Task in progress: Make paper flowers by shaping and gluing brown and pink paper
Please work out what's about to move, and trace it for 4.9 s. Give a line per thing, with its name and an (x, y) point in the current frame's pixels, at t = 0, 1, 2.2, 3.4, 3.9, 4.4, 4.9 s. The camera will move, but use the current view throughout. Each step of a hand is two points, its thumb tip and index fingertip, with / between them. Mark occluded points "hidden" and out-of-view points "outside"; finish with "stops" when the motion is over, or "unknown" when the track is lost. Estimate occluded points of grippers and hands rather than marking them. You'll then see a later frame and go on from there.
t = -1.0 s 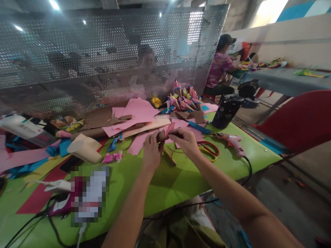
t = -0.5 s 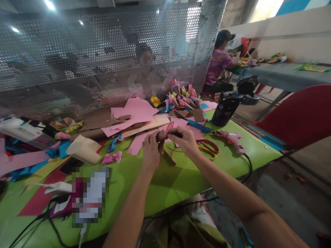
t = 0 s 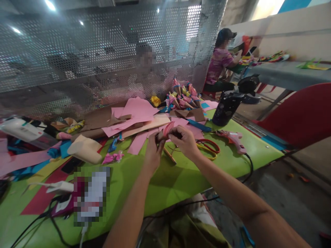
pink and brown paper flower cone: (164, 134) (163, 133) (164, 132) (163, 132) (161, 131) (156, 135) (149, 139)
left hand: (163, 139)/(159, 133) (163, 139)/(160, 134) (162, 139)/(159, 133) (162, 139)/(159, 134) (161, 139)/(158, 133) (163, 143)/(159, 135) (161, 142)/(157, 140)

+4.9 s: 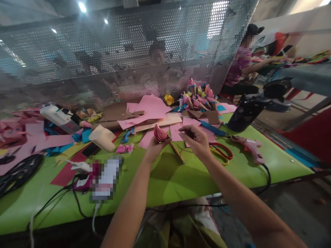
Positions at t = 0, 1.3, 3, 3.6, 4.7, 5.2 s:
pink and brown paper flower cone: (160, 135) hidden (168, 136) (167, 135) (170, 136) (170, 136)
pink hot glue gun: (252, 148) (252, 148) (267, 139) (214, 142) (197, 144) (198, 144)
right hand: (180, 134)/(179, 132) (173, 143)/(168, 144) (260, 148)/(276, 144) (205, 150)/(205, 153) (191, 152)/(198, 156) (191, 152)/(197, 156)

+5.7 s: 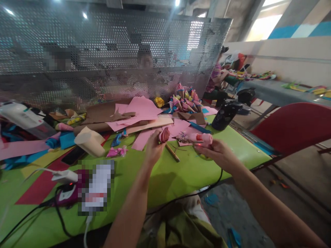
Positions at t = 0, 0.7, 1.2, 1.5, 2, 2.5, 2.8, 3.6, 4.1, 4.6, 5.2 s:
pink and brown paper flower cone: (164, 136) (163, 135) (165, 136) (166, 136) (168, 136) (168, 137) (169, 136) (171, 132) stops
pink hot glue gun: (201, 140) (229, 139) (227, 141) stops
left hand: (167, 140)/(167, 137) (169, 138)/(167, 134) (171, 140)/(169, 135) (171, 141)/(171, 136) (171, 143)/(172, 138) (171, 144)/(173, 138) (173, 144)/(173, 138) (173, 143)/(171, 139) (174, 139)/(171, 140) stops
right hand: (194, 147)/(196, 150) (225, 137)/(229, 145) (191, 139)/(188, 139) (173, 139)/(168, 139) (173, 140)/(168, 141) (172, 140)/(169, 142) (173, 140)/(171, 142) (175, 137)/(174, 139) stops

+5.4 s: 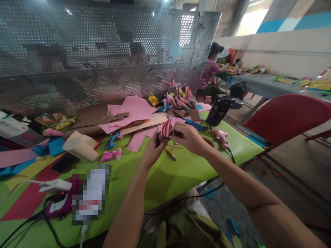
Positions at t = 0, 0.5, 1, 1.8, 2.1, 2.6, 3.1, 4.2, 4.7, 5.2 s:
pink and brown paper flower cone: (164, 130) (165, 131) (166, 131) (164, 131) (158, 130) (152, 136) (146, 134) (159, 140) stops
left hand: (168, 139)/(165, 138) (167, 140)/(165, 138) (168, 140)/(166, 137) (164, 140)/(164, 133) (164, 138)/(161, 129) (163, 139)/(156, 133) (152, 141)/(152, 136) (153, 131)/(163, 134) stops
right hand: (170, 136)/(169, 138) (170, 136)/(169, 138) (170, 137)/(168, 139) (176, 129)/(175, 130) (172, 129)/(172, 128) (168, 139)/(167, 138) (166, 145)/(164, 145) (167, 143)/(163, 141) (167, 142)/(165, 141) (167, 143)/(166, 142)

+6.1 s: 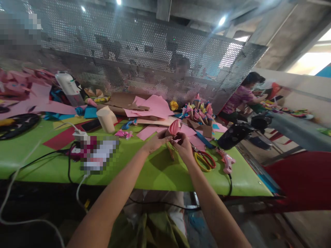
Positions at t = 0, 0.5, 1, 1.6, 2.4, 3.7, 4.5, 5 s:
pink and brown paper flower cone: (173, 130) (168, 129) (159, 125) (168, 128) (154, 136) (151, 146) hidden hidden
small blue ribbon piece: (129, 125) (129, 125) (129, 125) (129, 125) (129, 125) (131, 114) (164, 139) (162, 145)
left hand: (174, 138)/(175, 131) (170, 138)/(171, 132) (164, 134)/(163, 128) (173, 140)/(174, 133) (156, 144)/(154, 143) (129, 120)/(129, 120) (164, 143)/(161, 141) (163, 143)/(161, 144)
right hand: (170, 140)/(175, 135) (170, 140)/(174, 135) (169, 141)/(171, 135) (165, 144)/(164, 141) (175, 137)/(174, 141) (175, 138)/(174, 140) (169, 139)/(169, 140) (163, 144)/(166, 146)

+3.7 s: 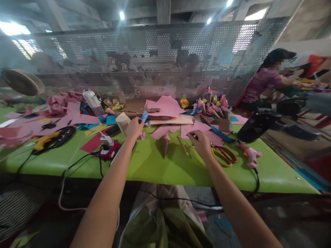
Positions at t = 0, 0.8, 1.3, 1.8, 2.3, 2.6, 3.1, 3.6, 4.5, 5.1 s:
small blue ribbon piece: (144, 117) (177, 137) (176, 143) (174, 144) (172, 145) (173, 146) (173, 148) (175, 149) (172, 145) (173, 145)
left hand: (143, 123)/(142, 123) (177, 141)/(174, 139) (177, 140)/(174, 141) (174, 139)/(172, 142) (174, 141)/(172, 145) (174, 141)/(173, 144) (174, 140)/(173, 142) (175, 142)/(176, 144) (171, 139)/(172, 142) (176, 147)/(176, 141)
right hand: (188, 134)/(187, 137) (182, 136)/(182, 137) (176, 141)/(180, 143) (176, 142)/(178, 141) (174, 144)/(178, 143) (175, 143)/(178, 143) (174, 143)/(176, 142) (177, 143)/(178, 144) (176, 141)/(178, 142) (174, 144)/(179, 143)

